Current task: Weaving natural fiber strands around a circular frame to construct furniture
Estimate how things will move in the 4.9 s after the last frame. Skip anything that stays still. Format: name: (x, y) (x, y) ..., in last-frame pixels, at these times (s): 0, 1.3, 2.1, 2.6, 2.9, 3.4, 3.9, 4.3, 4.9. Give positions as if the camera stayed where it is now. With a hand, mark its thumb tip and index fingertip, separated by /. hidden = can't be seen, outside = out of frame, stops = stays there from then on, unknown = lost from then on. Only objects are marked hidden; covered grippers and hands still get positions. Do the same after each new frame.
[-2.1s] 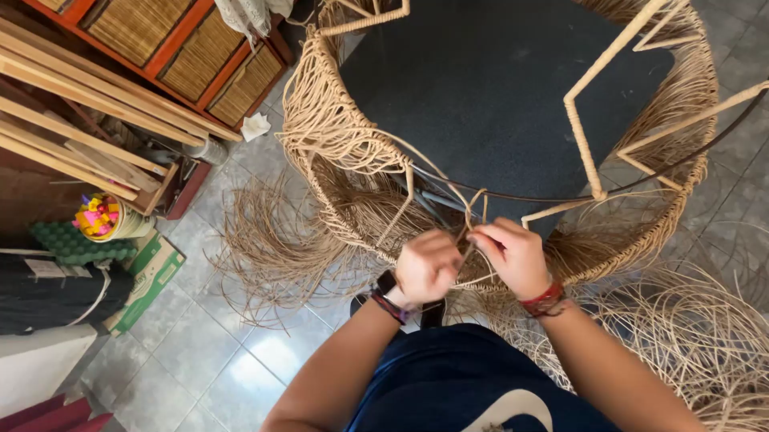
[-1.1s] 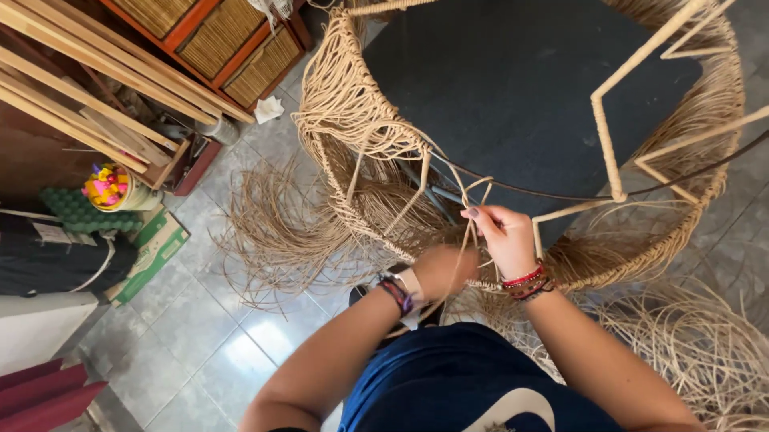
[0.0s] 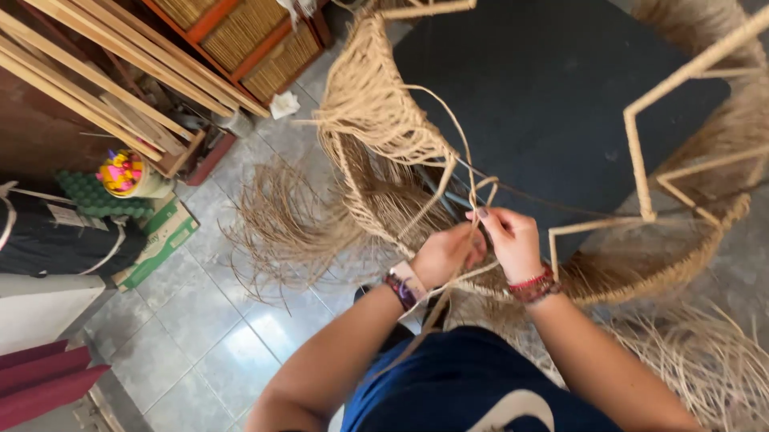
tan fiber strand: (473, 221) (470, 221) (476, 197) (484, 191) (487, 184) (479, 181) (463, 198) (432, 194) (430, 210)
left hand: (474, 243)/(488, 244) (460, 288)/(441, 304) (475, 229)/(468, 211) (466, 151)/(475, 162) (482, 130)/(484, 145) (475, 118)/(475, 133) (447, 217)/(455, 231) (397, 233)/(409, 234) (400, 249)/(401, 225)
right hand: (478, 211)/(476, 215) (479, 206)/(471, 213) (477, 206)/(465, 209) (490, 217)/(482, 220) (488, 221)/(480, 222) (479, 227)/(470, 230) (479, 226)/(487, 226) (461, 163)/(462, 163) (493, 317)/(512, 296)

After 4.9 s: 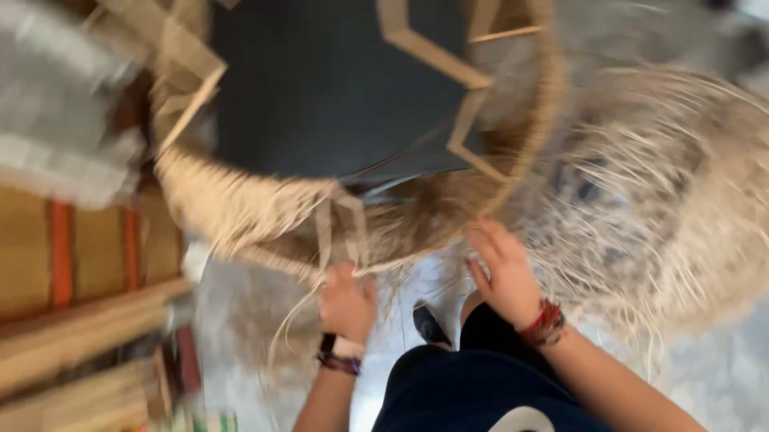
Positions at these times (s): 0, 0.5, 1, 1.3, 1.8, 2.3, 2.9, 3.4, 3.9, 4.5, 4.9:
tan fiber strand: hidden hidden hidden (667, 302) outside outside outside outside outside outside outside
left hand: (370, 282)/(351, 267) (701, 312)/(713, 309) (639, 292)/(645, 297) (641, 299)/(640, 323) outside outside outside outside outside (737, 419)/(741, 417) outside
right hand: (471, 260)/(465, 234) (706, 337)/(719, 313) (632, 314)/(612, 330) (675, 308)/(664, 300) outside outside outside outside outside outside outside

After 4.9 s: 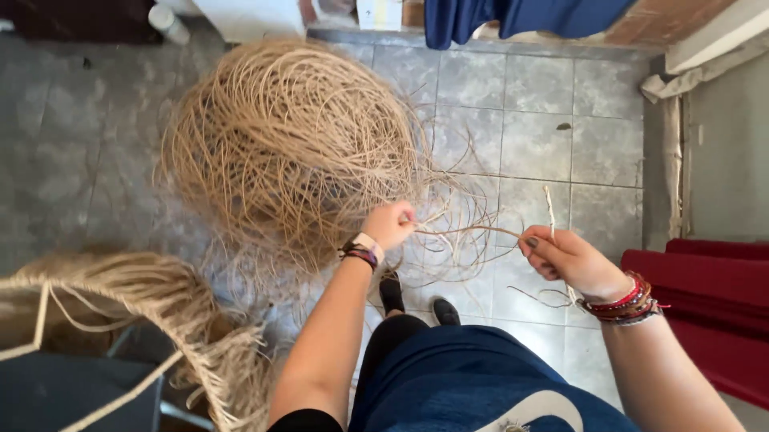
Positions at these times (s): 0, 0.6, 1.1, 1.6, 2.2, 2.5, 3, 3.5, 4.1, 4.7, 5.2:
tan fiber strand: (475, 228) (462, 221) (492, 226) (525, 184) (524, 219) (524, 247) (519, 256) (519, 236) (510, 217) (517, 246) (510, 238)
left hand: (407, 220)/(410, 215) (411, 204)/(426, 167) (454, 223)/(442, 234) (467, 181)/(459, 188) (491, 194)/(467, 214) (482, 214)/(478, 226) (507, 229)/(497, 244) (499, 231)/(496, 235) (441, 195)/(441, 196) (504, 237)/(496, 243) (470, 220)/(481, 213)
right hand: (531, 240)/(527, 255) (501, 238)/(492, 254) (525, 240)/(528, 209) (608, 210)/(596, 207) (585, 253)/(578, 234) (580, 258)/(573, 264) (557, 257)/(533, 228) (526, 247)/(514, 248) (589, 260)/(572, 255) (522, 258)/(513, 260) (533, 272)/(532, 285)

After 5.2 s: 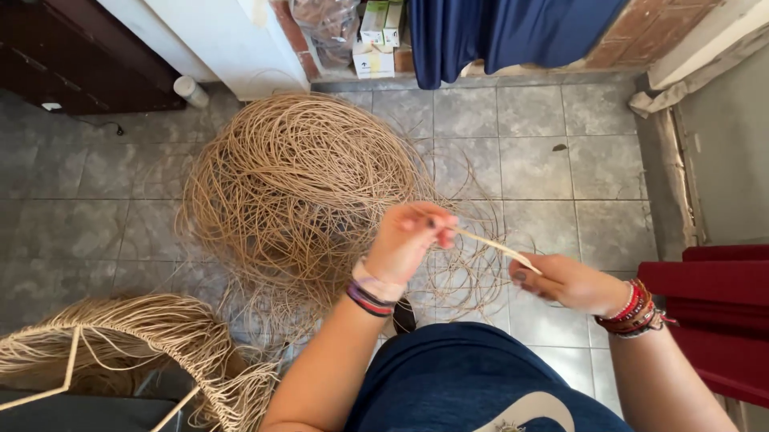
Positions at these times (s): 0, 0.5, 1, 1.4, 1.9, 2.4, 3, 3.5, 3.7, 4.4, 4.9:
tan fiber strand: (487, 241) (501, 244) (493, 237) (531, 256) (523, 250) (434, 326) outside outside outside outside outside
left hand: (442, 224)/(451, 217) (472, 226)/(494, 219) (489, 222)/(511, 228) (491, 267)/(473, 275) (439, 306)/(427, 287) (393, 412)/(378, 402) outside outside outside outside outside
right hand: (518, 274)/(520, 287) (514, 264)/(500, 271) (509, 261)/(512, 279) (575, 264)/(570, 274) (609, 257)/(608, 263) (504, 287)/(513, 290) (371, 429)/(370, 421) outside outside outside outside

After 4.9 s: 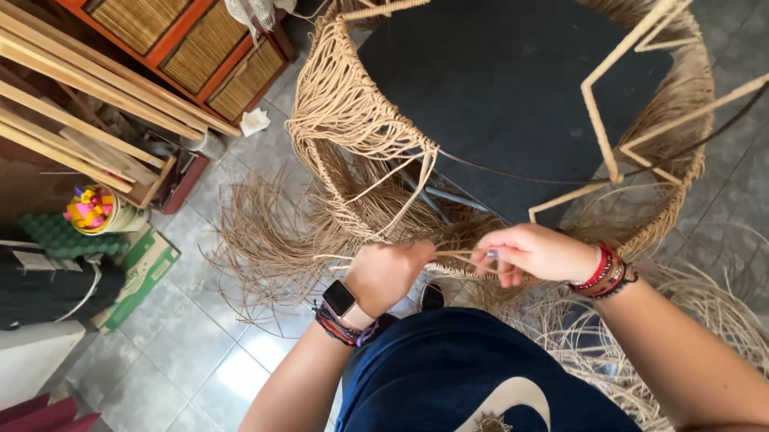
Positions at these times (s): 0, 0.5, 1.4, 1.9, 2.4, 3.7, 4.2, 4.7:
tan fiber strand: (454, 254) (463, 245) (468, 167) (492, 194) (498, 195) (473, 203) (464, 205) (460, 202)
left hand: (430, 254)/(425, 261) (440, 239)/(431, 253) (479, 190)/(478, 159) (487, 236)/(494, 228) (492, 186)/(493, 174) (485, 262)/(487, 273) (469, 266)/(457, 282) (454, 291)/(448, 299)
right hand: (490, 255)/(478, 272) (496, 249)/(486, 260) (493, 167)/(493, 167) (495, 238)/(491, 218) (509, 212)/(506, 207) (479, 204)/(476, 207) (468, 205)/(465, 206) (465, 199)/(462, 202)

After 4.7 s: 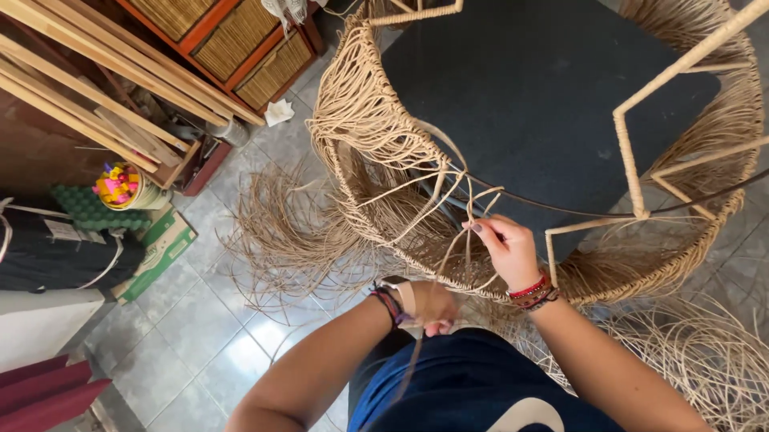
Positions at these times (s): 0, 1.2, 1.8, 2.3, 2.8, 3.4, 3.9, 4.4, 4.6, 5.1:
tan fiber strand: (469, 226) (465, 210) (463, 197) (482, 194) (476, 189) (463, 208) (405, 203) hidden hidden hidden
left hand: (454, 315)/(447, 321) (463, 267)/(462, 274) (455, 224)/(454, 207) (484, 165)/(482, 167) (491, 113)/(475, 127) (446, 229)/(456, 243) (345, 256)/(355, 239) (484, 399)/(493, 406) outside outside
right hand: (473, 225)/(469, 227) (466, 222)/(462, 224) (461, 221)/(453, 223) (490, 228)/(479, 222) (474, 245)/(464, 247) (485, 219)/(488, 216) (454, 181)/(459, 162) (507, 431)/(534, 419) outside outside

